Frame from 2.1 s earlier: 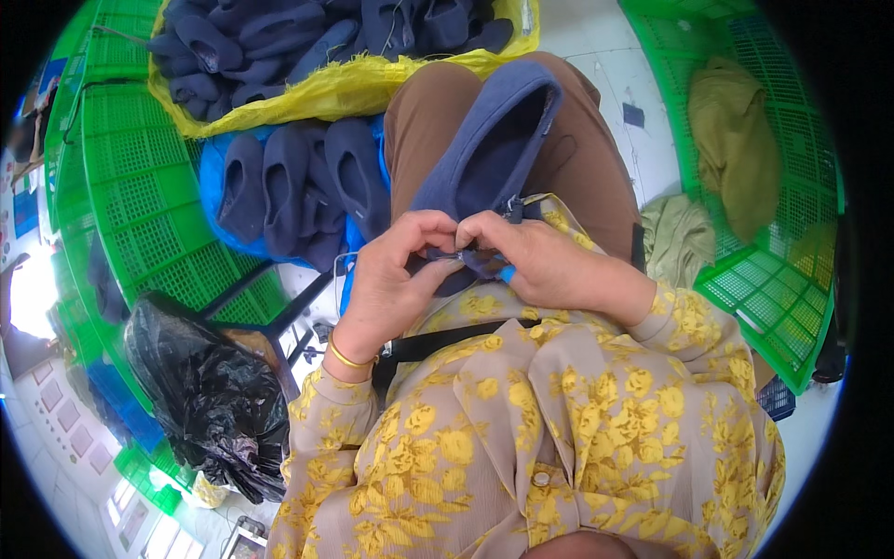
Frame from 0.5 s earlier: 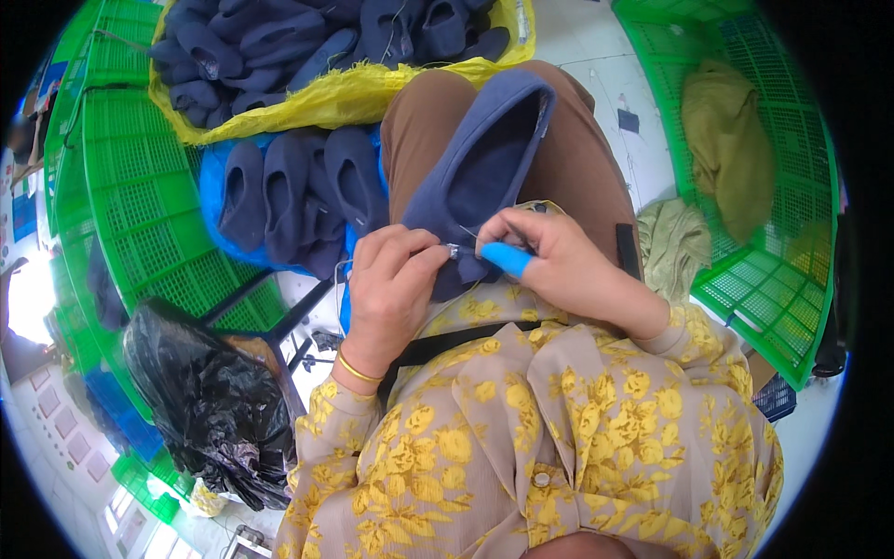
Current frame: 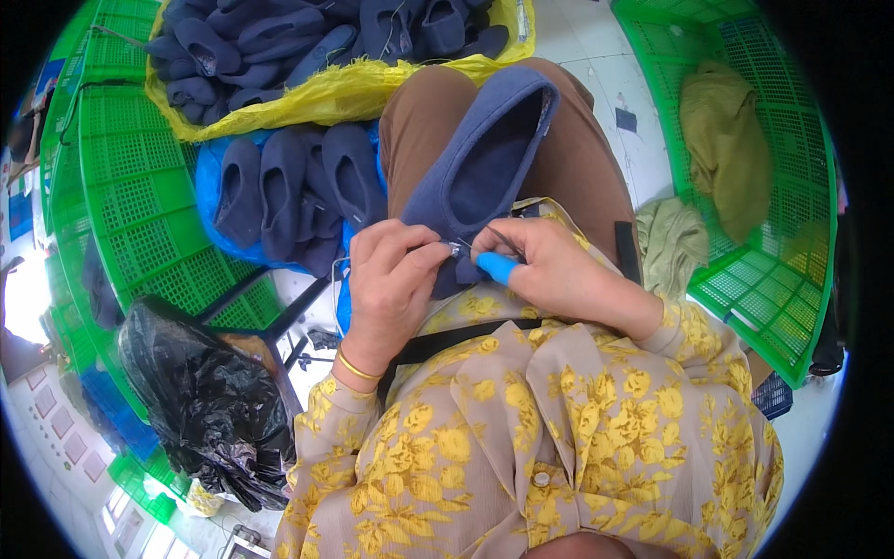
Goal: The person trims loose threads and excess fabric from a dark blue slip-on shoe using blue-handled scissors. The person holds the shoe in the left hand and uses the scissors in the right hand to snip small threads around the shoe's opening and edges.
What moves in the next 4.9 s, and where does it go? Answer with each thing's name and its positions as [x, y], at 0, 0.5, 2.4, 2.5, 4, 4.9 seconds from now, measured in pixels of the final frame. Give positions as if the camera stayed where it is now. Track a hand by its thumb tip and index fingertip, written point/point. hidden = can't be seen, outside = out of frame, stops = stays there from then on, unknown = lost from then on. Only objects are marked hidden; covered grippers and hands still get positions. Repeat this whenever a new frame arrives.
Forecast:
small dark thread scissors: [514, 238] [490, 226] [476, 218] [476, 219] [505, 248] [479, 253]
right hand: [488, 264]/[485, 261] [475, 248]/[472, 243] [464, 228]/[449, 218] [465, 228]/[449, 219] [505, 261]/[488, 258] [495, 264]/[482, 245]

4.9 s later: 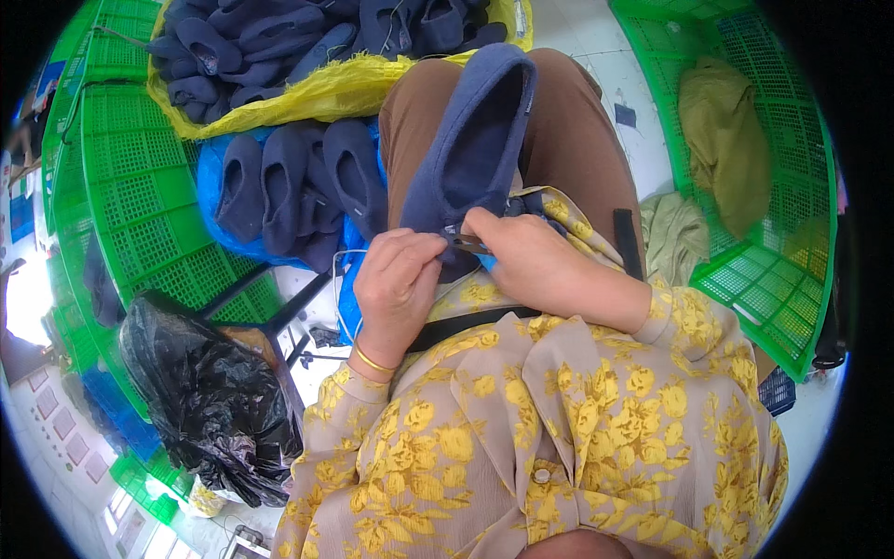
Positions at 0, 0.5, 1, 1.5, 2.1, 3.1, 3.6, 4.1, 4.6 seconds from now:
dark blue slip-on shoe with bow: [469, 154] [467, 153] [466, 148] [489, 115] [451, 145] [493, 194] stops
small dark thread scissors: [478, 243] [478, 235] [483, 210] [438, 177] [596, 180] [651, 168] [662, 166] [665, 164] [686, 177]
left hand: [430, 256]/[435, 244] [434, 257]/[442, 243] [439, 259]/[446, 247] [450, 263]/[454, 251] [424, 186]/[429, 163] [480, 135]/[480, 138] [445, 131]/[451, 134] [454, 117]/[454, 124] [431, 113]/[451, 127]
right hand: [494, 254]/[481, 235] [484, 247]/[468, 220] [460, 242]/[455, 218] [422, 192]/[401, 176] [542, 189]/[527, 178] [624, 165]/[618, 154] [638, 163]/[634, 151] [644, 158]/[639, 147] [685, 159]/[680, 149]

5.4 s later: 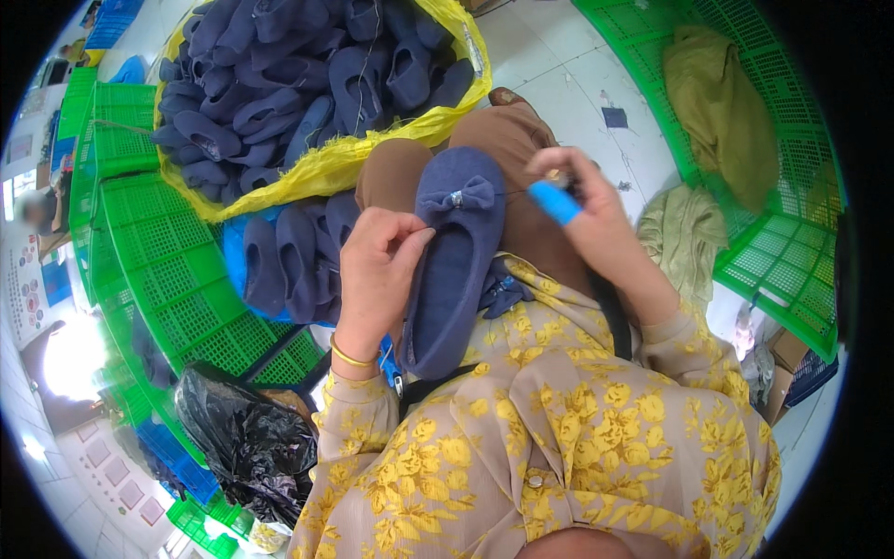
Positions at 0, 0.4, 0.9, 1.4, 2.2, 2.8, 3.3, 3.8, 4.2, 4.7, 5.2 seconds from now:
dark blue slip-on shoe with bow: [453, 261] [450, 263] [448, 261] [448, 263] [449, 271] [446, 272] [456, 265] [456, 265] [460, 262] [473, 252] [462, 254]
small dark thread scissors: [562, 182] [497, 179] [495, 179] [502, 188] [499, 194] [501, 192] [649, 178] [631, 212] [657, 243] [618, 220] [567, 184]
sewing needle with dark thread: [520, 190] hidden hidden hidden hidden hidden hidden hidden hidden hidden [501, 197]
left hand: [423, 235]/[418, 231] [402, 216]/[413, 215] [393, 206]/[405, 207] [350, 211]/[380, 211] [325, 210]/[380, 198] [297, 221]/[353, 199] [327, 220]/[361, 214] [353, 180]/[349, 172] [441, 202]/[433, 214] [463, 203]/[460, 178] [464, 194]/[464, 200]
right hand: [537, 190]/[533, 169] [473, 197]/[480, 186] [472, 197]/[482, 191] [476, 206]/[487, 196] [480, 209]/[493, 201] [481, 208]/[495, 200] [629, 166]/[623, 161] [608, 213]/[603, 212] [648, 233]/[648, 231] [600, 225]/[597, 204] [518, 187]/[532, 207]

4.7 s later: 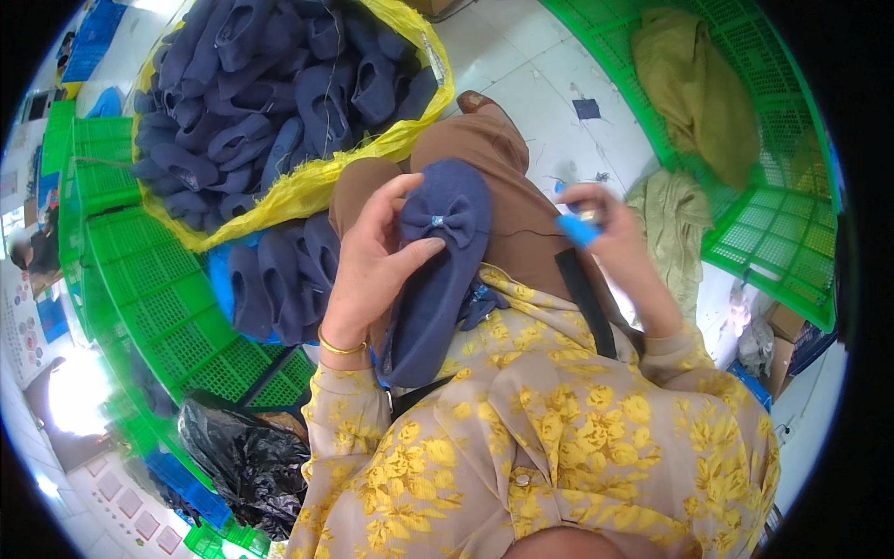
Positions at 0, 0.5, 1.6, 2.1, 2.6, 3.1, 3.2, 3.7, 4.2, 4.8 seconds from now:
dark blue slip-on shoe with bow: [439, 270] [430, 271] [453, 267] [445, 275] [443, 274] [442, 276] [443, 276] [444, 279] [441, 283] [443, 292]
small dark thread scissors: [592, 217] [528, 192] [607, 218] [512, 228] [505, 230] [501, 224] [502, 224] [499, 229] [490, 229] [472, 212]
sewing needle with dark thread: hidden [461, 213] hidden [462, 236] [459, 236] [458, 234] [458, 234] [458, 235] hidden hidden
left hand: [430, 219]/[425, 194] [431, 209]/[432, 214] [461, 223]/[444, 212] [429, 228]/[436, 221] [426, 229]/[435, 221] [433, 227]/[442, 224] [435, 230]/[443, 227] [430, 225]/[443, 232] [435, 223]/[445, 234] [442, 231]/[452, 226]
right hand: [574, 224]/[569, 203] [477, 201]/[494, 220] [579, 226]/[579, 208] [485, 249]/[486, 248] [483, 250]/[477, 244] [483, 243]/[464, 235] [486, 244]/[464, 234] [485, 243]/[470, 233] [488, 243]/[475, 219] [463, 241]/[448, 220]

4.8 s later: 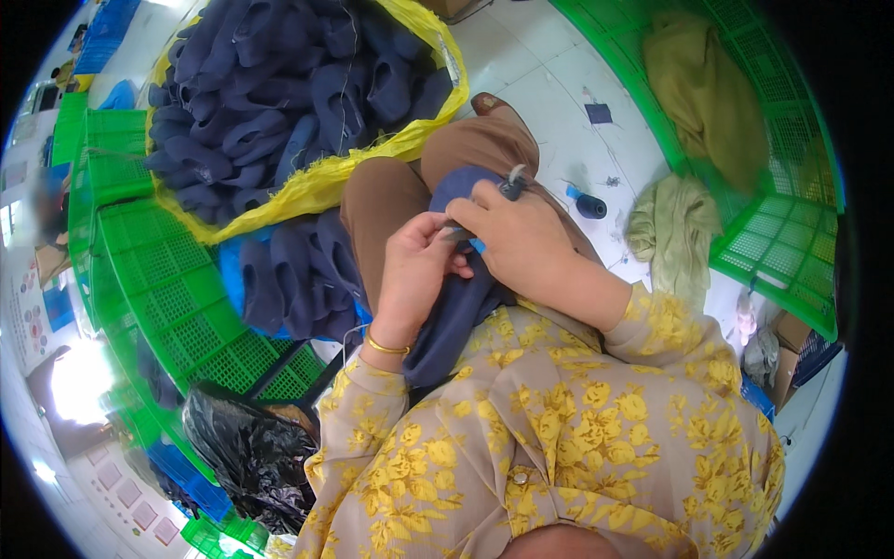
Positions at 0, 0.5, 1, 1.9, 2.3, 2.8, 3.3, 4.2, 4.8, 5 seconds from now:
dark blue slip-on shoe with bow: [454, 286] [469, 277] [479, 281] [458, 281] [466, 274] [467, 266] [467, 262] [473, 274] [473, 271] [481, 265]
small dark thread scissors: [485, 210] [739, 109] [641, 157] [514, 221] [565, 156] [629, 181] [751, 176] [551, 226] [528, 219] [541, 207]
left hand: [455, 227]/[465, 224] [461, 214]/[463, 226] [479, 222]/[468, 219] [461, 252]/[463, 253] [441, 243]/[446, 239] [442, 231]/[422, 243] [463, 223]/[434, 230] [480, 260]/[479, 261] [480, 243]/[483, 242] [484, 237]/[486, 237]
right hand: [475, 238]/[462, 216] [758, 126]/[727, 86] unknown

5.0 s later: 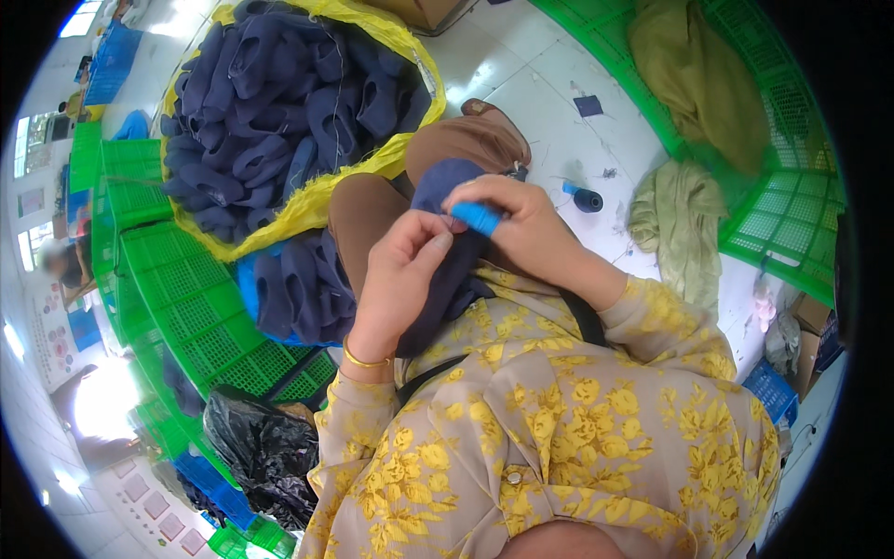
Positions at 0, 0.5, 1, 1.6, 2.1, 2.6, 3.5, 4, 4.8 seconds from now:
dark blue slip-on shoe with bow: [447, 263] [452, 260] [451, 259] [458, 234] [453, 245] [456, 245] [461, 248] [465, 242] [468, 238]
small dark thread scissors: [496, 203] [508, 209] [520, 204] [527, 182] [588, 139] [643, 141] [655, 161] [674, 152] [736, 139]
sewing needle with dark thread: hidden [461, 215] [476, 204] [491, 183] [560, 129] hidden hidden hidden [707, 130]
left hand: [447, 236]/[450, 237] [430, 226]/[439, 228] [418, 218]/[420, 223] [456, 239]/[455, 235] [440, 235]/[437, 232] [442, 235]/[435, 234] [452, 235]/[452, 229] [458, 230]/[462, 223] [471, 226]/[470, 222]
right hand: [465, 213]/[461, 211] [501, 224]/[472, 207] [511, 216]/[489, 199] [506, 176]/[501, 172] [575, 126]/[577, 118] [640, 122]/[636, 119] [653, 140]/[646, 134] [672, 135]/[667, 130] [728, 132]/[720, 113]

